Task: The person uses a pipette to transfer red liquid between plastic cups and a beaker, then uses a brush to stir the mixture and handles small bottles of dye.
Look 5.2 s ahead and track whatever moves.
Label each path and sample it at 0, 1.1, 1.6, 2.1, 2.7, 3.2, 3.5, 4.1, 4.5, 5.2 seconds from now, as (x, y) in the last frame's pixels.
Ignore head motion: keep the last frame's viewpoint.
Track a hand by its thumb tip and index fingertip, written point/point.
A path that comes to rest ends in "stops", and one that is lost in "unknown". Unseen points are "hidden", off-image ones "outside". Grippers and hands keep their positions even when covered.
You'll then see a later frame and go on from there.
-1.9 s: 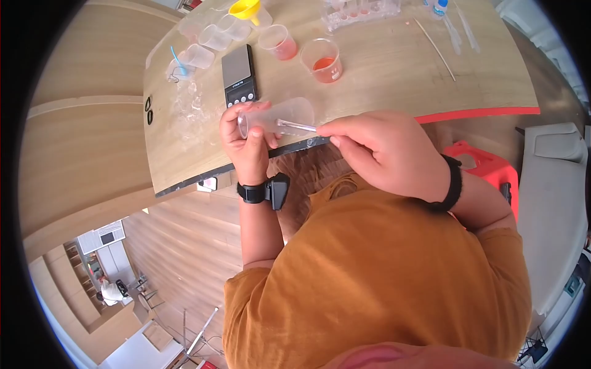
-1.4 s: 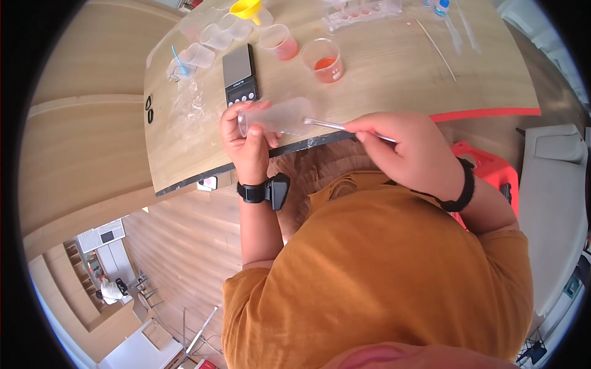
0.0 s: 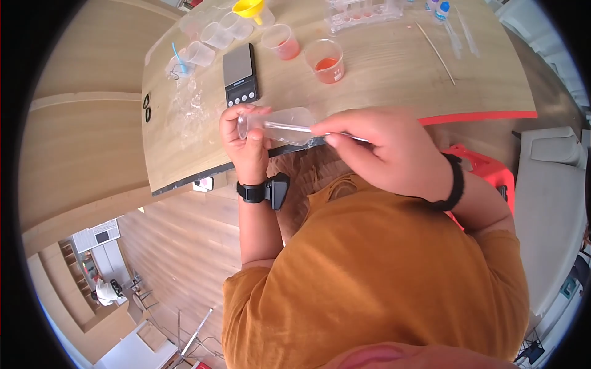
clear plastic conical flask: (280, 125) (281, 128) (281, 128) (280, 128) (281, 128) (280, 124) (282, 125) (279, 125) (279, 122) (244, 112)
thin lilac-handled brush: (317, 132) (352, 125) (358, 127) (348, 125) (321, 133) (315, 132) (366, 135) (352, 131) (332, 141) (370, 99)
left hand: (255, 134)/(246, 106) (255, 137)/(250, 103) (255, 137)/(251, 103) (255, 135)/(252, 101) (253, 133)/(248, 100) (256, 134)/(244, 97) (255, 135)/(246, 98) (256, 121)/(242, 97) (256, 122)/(238, 101) (219, 94)/(205, 97)
right hand: (340, 137)/(326, 130) (363, 127)/(352, 120) (371, 131)/(360, 128) (361, 129)/(350, 124) (340, 137)/(328, 131) (340, 140)/(327, 134) (382, 140)/(369, 135) (364, 135)/(351, 130) (351, 141)/(335, 136) (396, 104)/(381, 101)

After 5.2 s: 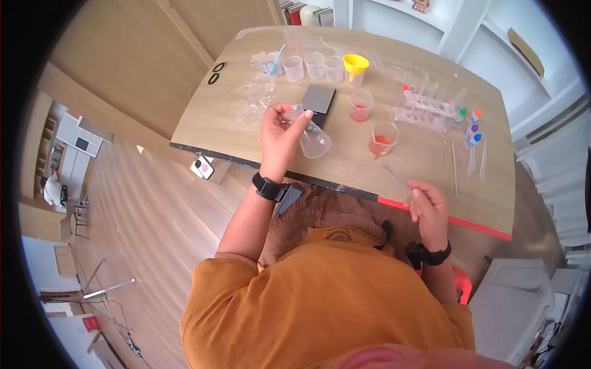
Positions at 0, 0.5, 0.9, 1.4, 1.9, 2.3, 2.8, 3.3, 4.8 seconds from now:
clear plastic conical flask: (309, 137) (317, 142) (305, 138) (225, 99) (232, 101) stops
thin lilac-handled brush: (400, 179) (412, 167) (407, 170) (409, 170) (411, 170) (425, 169) (429, 166) (430, 160) (420, 131)
black digital pocket scale: (317, 104) (317, 104) (317, 104) (317, 104) (317, 104) (317, 104) (312, 106) (290, 137) (332, 134)
left hand: (308, 112)/(292, 106) (330, 141)/(306, 122) (300, 133)/(290, 119) (222, 90)/(214, 89) (243, 110)/(215, 100) (312, 134)/(290, 105) (317, 128)/(292, 94) (292, 162)/(272, 119) (307, 118)/(348, 118)
right hand: (415, 190)/(407, 184) (427, 182)/(419, 173) (423, 183)/(415, 176) (424, 183)/(416, 175) (429, 188)/(424, 183) (445, 189)/(439, 176) (454, 179)/(443, 164) (452, 173)/(440, 158) (429, 126)/(417, 126)

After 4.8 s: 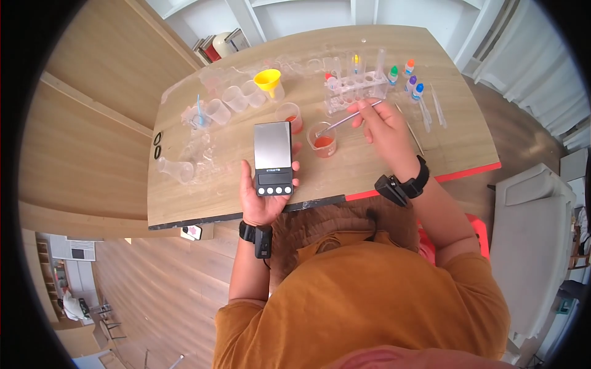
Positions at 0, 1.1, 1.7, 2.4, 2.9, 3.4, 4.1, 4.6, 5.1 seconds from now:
thin lilac-handled brush: (351, 116) (343, 132) (360, 137) (347, 129) (339, 133) (357, 132) (299, 189) (305, 192) (311, 190)
black digital pocket scale: (273, 159) (275, 159) (263, 156) (282, 152) (284, 147) (279, 153) (264, 156) stops
left hand: (241, 159)/(278, 139) (250, 161)/(279, 141) (238, 164)/(272, 146) (253, 156)/(292, 141) (253, 150)/(293, 138) (249, 157)/(287, 142) (235, 167)/(270, 146) stops
right hand: (357, 107)/(347, 113) (353, 129)/(345, 129) (377, 137)/(365, 131) (362, 123)/(350, 123) (347, 133)/(342, 132) (371, 141)/(360, 136) (312, 200)/(303, 194) (317, 200)/(309, 198) (322, 198)/(314, 196)

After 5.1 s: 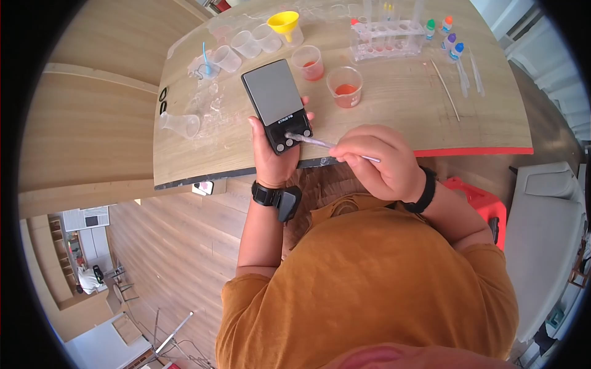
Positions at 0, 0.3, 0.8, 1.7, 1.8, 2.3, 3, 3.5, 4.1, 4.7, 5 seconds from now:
thin lilac-handled brush: (332, 147) (333, 140) (340, 141) (349, 131) (353, 139) (336, 144) (347, 129) (347, 137) (326, 167) (329, 160) (331, 161)
right hand: (345, 157)/(336, 153) (346, 152)/(337, 148) (353, 148)/(345, 146) (360, 138)/(354, 138) (363, 142)/(356, 141) (352, 154)/(340, 150) (360, 139)/(351, 132) (360, 148)/(350, 142) (340, 174)/(327, 169) (343, 171)/(334, 168) (342, 172)/(335, 169)

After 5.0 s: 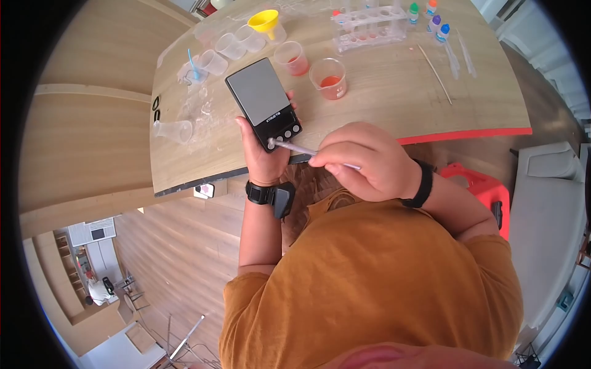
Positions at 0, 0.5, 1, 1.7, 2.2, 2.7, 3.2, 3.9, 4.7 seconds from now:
thin lilac-handled brush: (314, 153) (313, 154) (321, 149) (313, 161) (316, 161) (332, 144) (343, 138) (342, 127) (336, 132)
right hand: (327, 164)/(319, 161) (331, 162)/(323, 162) (338, 161)/(325, 163) (331, 172)/(319, 170) (329, 175)/(318, 175) (341, 159)/(334, 156) (353, 149)/(347, 145) (355, 137)/(346, 134) (346, 136)/(341, 134)

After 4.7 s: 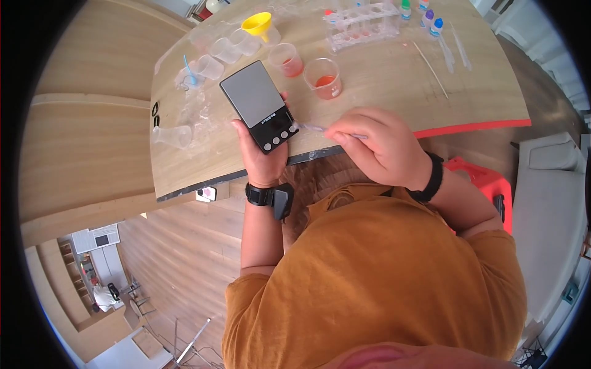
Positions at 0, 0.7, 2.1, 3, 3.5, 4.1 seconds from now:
thin lilac-handled brush: (330, 131) (314, 148) (330, 157) (305, 148) (303, 147) (320, 140)
left hand: (227, 120)/(259, 90) (227, 121)/(257, 91) (249, 123)/(242, 96) (221, 122)/(241, 96) stops
right hand: (340, 134)/(335, 133) (325, 158)/(315, 154) (345, 175)/(335, 170) (322, 163)/(312, 162) (318, 166)/(309, 163) (330, 160)/(321, 155)

